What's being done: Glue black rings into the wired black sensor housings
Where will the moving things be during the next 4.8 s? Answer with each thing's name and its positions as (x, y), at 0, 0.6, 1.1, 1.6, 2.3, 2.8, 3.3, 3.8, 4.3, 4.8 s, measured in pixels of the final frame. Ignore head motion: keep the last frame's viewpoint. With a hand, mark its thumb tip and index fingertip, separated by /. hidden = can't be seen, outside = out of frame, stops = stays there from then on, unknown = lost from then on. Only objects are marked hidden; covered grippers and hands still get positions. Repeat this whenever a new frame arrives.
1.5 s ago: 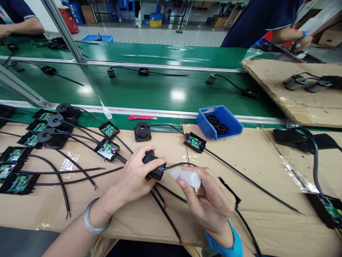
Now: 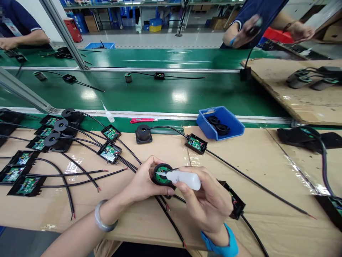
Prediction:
white glue bottle: (184, 179) (200, 176) (201, 120) (174, 118) stops
wired black sensor housing: (163, 176) (164, 174) (158, 166) (158, 167) (158, 170) (168, 176) (159, 169) (161, 167) (163, 166) (163, 165)
black ring: hidden hidden hidden hidden hidden hidden (156, 163) (159, 165) (163, 163) (163, 164)
left hand: (179, 196)/(164, 170) (176, 193)/(163, 167) (163, 176)/(159, 157) (158, 176)/(161, 158) (154, 160)/(155, 149) (164, 178)/(185, 163) (160, 168)/(162, 156) (167, 177)/(166, 164) (169, 177)/(169, 168) (168, 177)/(167, 170)
right hand: (180, 179)/(179, 174) (194, 176)/(197, 168) (192, 122)/(196, 116) (168, 117)/(170, 116) (221, 123)/(223, 126) (171, 159)/(168, 164) (169, 175)/(172, 161) (173, 172)/(175, 173) stops

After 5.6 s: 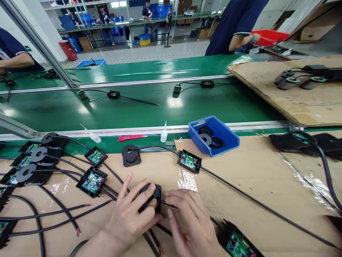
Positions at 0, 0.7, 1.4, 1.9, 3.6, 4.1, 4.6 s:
wired black sensor housing: (152, 197) (144, 201) (145, 198) (144, 203) hidden (152, 193) (133, 181)
black ring: (150, 196) (143, 200) (144, 197) (142, 202) hidden hidden hidden
left hand: (161, 209)/(155, 208) (132, 189)/(139, 177) (149, 193)/(158, 187) (153, 185)/(152, 185) unknown
right hand: (175, 211)/(165, 208) (154, 210)/(148, 207) (156, 214)/(142, 205) (150, 207)/(143, 207) unknown

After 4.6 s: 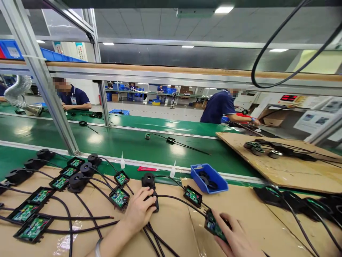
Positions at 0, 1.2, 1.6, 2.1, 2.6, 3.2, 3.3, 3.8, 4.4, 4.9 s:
white glue bottle: (173, 172) (173, 172) (173, 172) (173, 172) (173, 172) (173, 172) (173, 172) (174, 170) (216, 219) (208, 230)
wired black sensor housing: (152, 201) (151, 190) (151, 193) stops
wired black sensor housing: hidden (269, 192) (267, 193) (217, 222) (182, 227) (169, 245) (163, 238) (163, 229) (169, 231) (169, 232)
left hand: (151, 204)/(157, 200) (149, 195)/(152, 190) (150, 195)/(150, 187) (184, 230)/(182, 197) (188, 242)/(185, 218) (173, 225)/(174, 232) (170, 218)/(169, 226) (167, 208)/(169, 219) (176, 253)/(175, 220) (172, 246)/(177, 222)

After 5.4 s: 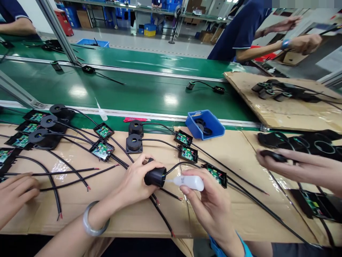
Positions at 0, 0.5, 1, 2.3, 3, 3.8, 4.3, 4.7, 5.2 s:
white glue bottle: (190, 183) (186, 183) (186, 184) (184, 183) (185, 189) (209, 181) (186, 191) (184, 191) (196, 186)
wired black sensor housing: (155, 176) (155, 176) (156, 176) (156, 175) (156, 175) (157, 176) (160, 181) stops
left hand: (154, 183)/(164, 168) (153, 182)/(164, 168) (153, 181)/(165, 167) (151, 180)/(165, 168) (151, 180)/(164, 168) (160, 185)/(163, 167) (172, 203)/(163, 176) (172, 203)/(163, 176) (170, 200)/(163, 174)
right hand: (183, 183)/(182, 176) (180, 184)/(178, 178) (180, 186)/(178, 178) (179, 185)/(178, 177) (179, 189)/(178, 182) (203, 183)/(203, 176) (179, 191)/(181, 181) (177, 189)/(179, 182) (189, 189)/(193, 179)

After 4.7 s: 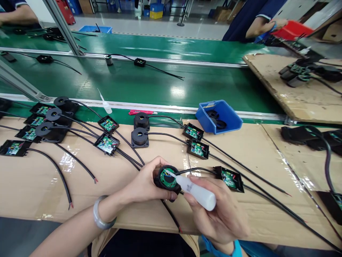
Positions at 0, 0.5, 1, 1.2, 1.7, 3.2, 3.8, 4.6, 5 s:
white glue bottle: (197, 193) (211, 188) (197, 107) (176, 103) (173, 110) stops
wired black sensor housing: (167, 178) (167, 177) (158, 161) (157, 160) (157, 161) (159, 166) (162, 169) (164, 168) (165, 167)
black ring: hidden hidden hidden hidden hidden (155, 160) (161, 166) stops
left hand: (181, 202)/(171, 172) (179, 198)/(170, 170) (162, 171)/(161, 154) (159, 170)/(157, 154) (161, 167)/(159, 148) (158, 167)/(163, 156) (162, 175)/(168, 173) (166, 174)/(168, 174) (170, 179)/(166, 174)
right hand: (188, 188)/(190, 182) (201, 189)/(207, 179) (187, 105)/(190, 103) (171, 101)/(172, 102) (187, 105)/(189, 102) (170, 174)/(175, 165) (175, 172)/(179, 178) (175, 174)/(177, 178) (175, 176)/(178, 177)

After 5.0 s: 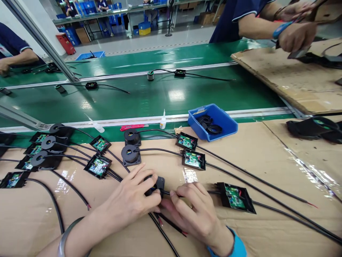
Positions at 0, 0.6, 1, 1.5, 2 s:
wired black sensor housing: (155, 188) (154, 192) (155, 189) (157, 191) (156, 207)
black ring: (152, 186) (152, 193) (154, 186) (155, 188) (155, 203)
left hand: (161, 201)/(157, 196) (154, 199)/(159, 190) (164, 181)/(161, 182) (161, 181)/(164, 182) (155, 195)/(162, 197)
right hand: (166, 197)/(169, 198) (168, 213)/(157, 201) (165, 214)/(157, 204) (171, 208)/(163, 201) (162, 209)/(158, 185)

